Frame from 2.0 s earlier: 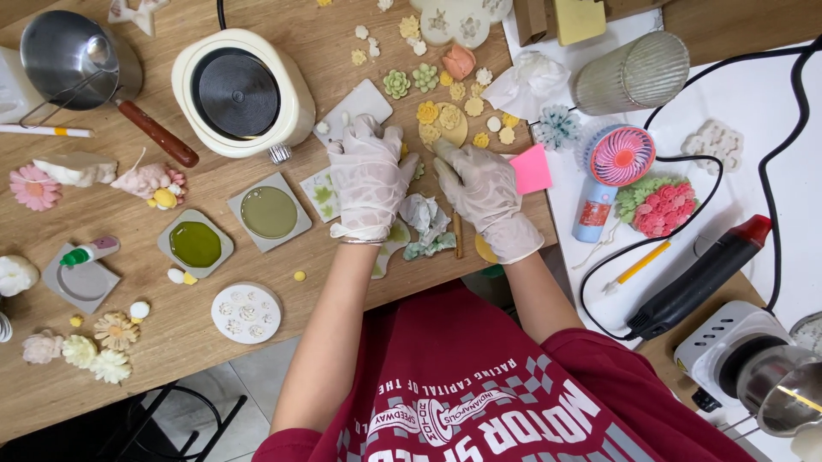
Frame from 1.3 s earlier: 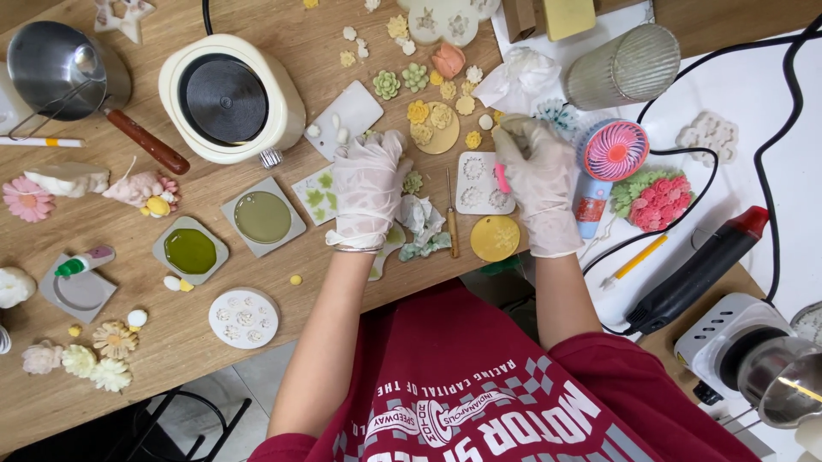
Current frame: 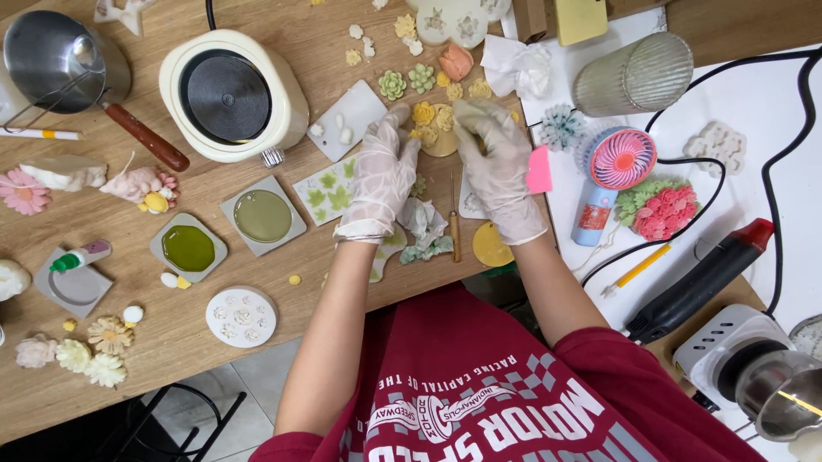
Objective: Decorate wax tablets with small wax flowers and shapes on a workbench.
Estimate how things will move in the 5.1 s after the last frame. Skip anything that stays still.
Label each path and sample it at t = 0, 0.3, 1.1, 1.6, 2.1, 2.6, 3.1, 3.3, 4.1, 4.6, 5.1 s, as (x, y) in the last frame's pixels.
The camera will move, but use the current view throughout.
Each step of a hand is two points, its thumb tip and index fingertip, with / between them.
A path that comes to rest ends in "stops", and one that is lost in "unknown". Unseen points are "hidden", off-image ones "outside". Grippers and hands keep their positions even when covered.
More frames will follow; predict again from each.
golden yellow wax flower: (506, 135) (506, 135) (444, 146) stops
golden yellow wax flower: (514, 115) (514, 115) (514, 115) (514, 115) (514, 115) (514, 115) (514, 115) (514, 115) (442, 120) stops
left hand: (417, 141)/(408, 112) (424, 141)/(419, 98) (442, 155)/(439, 138) (438, 151)/(433, 135) (437, 165)/(412, 97) (436, 163)/(415, 105) (434, 170)/(411, 99) (436, 169)/(412, 106) (438, 160)/(416, 96) (440, 158)/(419, 102) (438, 158)/(417, 103)
right hand: (459, 127)/(462, 117) (449, 150)/(455, 139) (462, 152)/(468, 131) (454, 145)/(461, 132) (446, 153)/(463, 131) (448, 153)/(461, 133) (506, 132)/(524, 111) (491, 127)/(513, 107) (449, 128)/(452, 115) (449, 131)/(461, 109) (452, 133)/(460, 113)

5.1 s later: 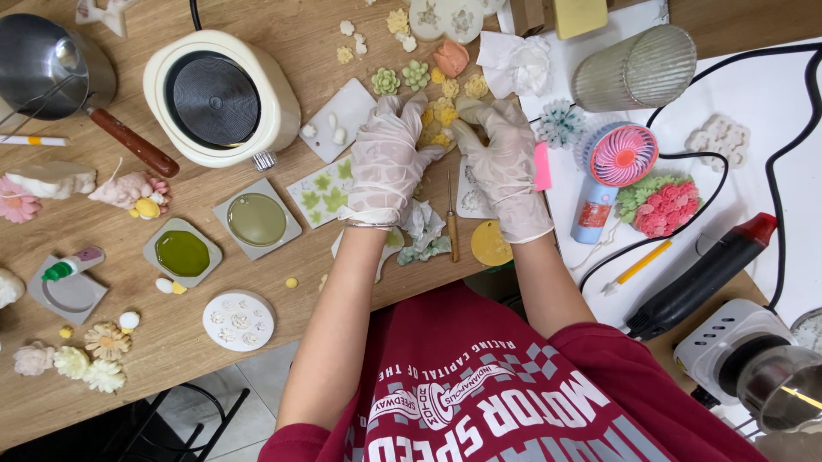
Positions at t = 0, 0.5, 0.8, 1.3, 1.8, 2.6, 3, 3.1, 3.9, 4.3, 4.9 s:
small round white wax flower: (491, 121) (491, 121) (491, 121) (491, 121) (491, 121) (477, 133) (491, 143) (492, 143) (492, 143) hidden hidden
left hand: (439, 154)/(418, 98) (437, 153)/(418, 97) (436, 154)/(418, 98) (437, 155)/(417, 97) (440, 162)/(419, 97) (443, 151)/(435, 119) (444, 162)/(440, 148) (424, 154)/(419, 145) (392, 156)/(407, 125) (393, 152)/(401, 138) (405, 143)/(403, 112)
right hand: (453, 128)/(461, 108) (448, 131)/(465, 106) (442, 131)/(466, 100) (444, 129)/(467, 105) (506, 124)/(515, 109) (495, 127)/(486, 133) (497, 141)/(501, 140) (499, 141)/(509, 132) (470, 153)/(489, 130) (474, 152)/(491, 127) (488, 131)/(496, 119)

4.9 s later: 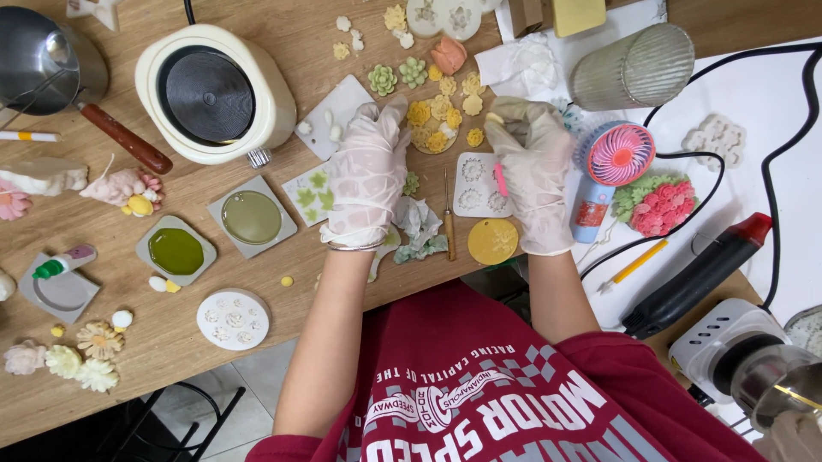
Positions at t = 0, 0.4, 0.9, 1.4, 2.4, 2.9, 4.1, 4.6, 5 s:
pale yellow wax blossom: (441, 107) (455, 129) (434, 122) hidden hidden hidden hidden hidden hidden
left hand: (403, 140)/(402, 109) (455, 145)/(449, 116) (432, 127)/(430, 111) (430, 125)/(430, 103) (411, 127)/(423, 111) (422, 129)/(418, 102) (423, 138)/(435, 101) (424, 137)/(433, 103) (422, 138)/(429, 105)
right hand: (487, 128)/(495, 116) (462, 144)/(469, 120) (503, 110)/(502, 95) (462, 130)/(460, 109) (438, 157)/(448, 135) (438, 162)/(449, 131) (434, 160)/(449, 126) (443, 154)/(452, 141) (441, 151)/(459, 135)

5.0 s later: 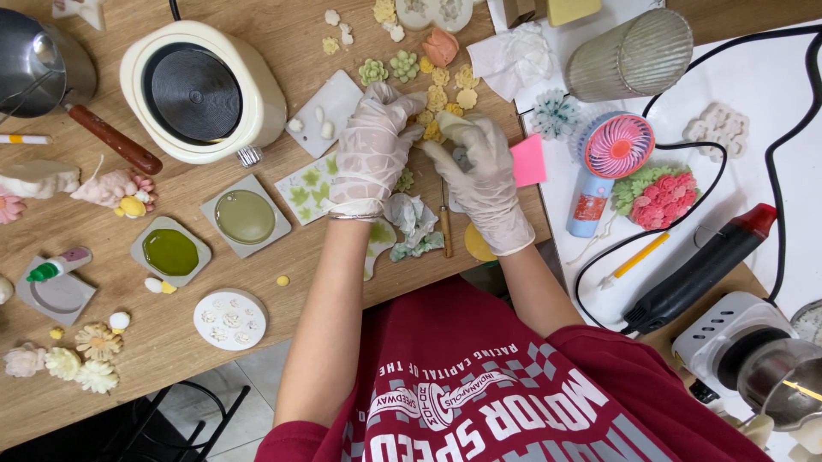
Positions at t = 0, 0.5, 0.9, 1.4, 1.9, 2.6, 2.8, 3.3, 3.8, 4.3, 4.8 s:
crumpled white tissue: (510, 58) (510, 58) (510, 58) (510, 58) (510, 58) (510, 58) (510, 58) (510, 58) (523, 50) (530, 51) (530, 51)
pale yellow wax flower: (466, 77) (466, 77) (466, 77) (466, 77) (466, 77) (466, 77) (466, 77) (467, 83) (486, 92) (481, 96) (481, 97)
left hand: (414, 135)/(420, 101) (429, 153)/(408, 80) (433, 143)/(411, 84) (424, 128)/(413, 87) (422, 128)/(412, 84) (379, 123)/(406, 91) (381, 119)/(407, 92) (392, 108)/(405, 94) (394, 117)/(410, 93) (407, 103)/(408, 74) (421, 58)/(417, 46)
right hand: (432, 146)/(450, 130) (443, 124)/(459, 108) (447, 122)/(457, 107) (452, 121)/(459, 104) (458, 118)/(463, 102) (494, 102)/(492, 81) (496, 98)/(487, 66) (473, 100)/(466, 58) (478, 110)/(489, 78) (472, 95)/(481, 80) (462, 89)/(459, 69)

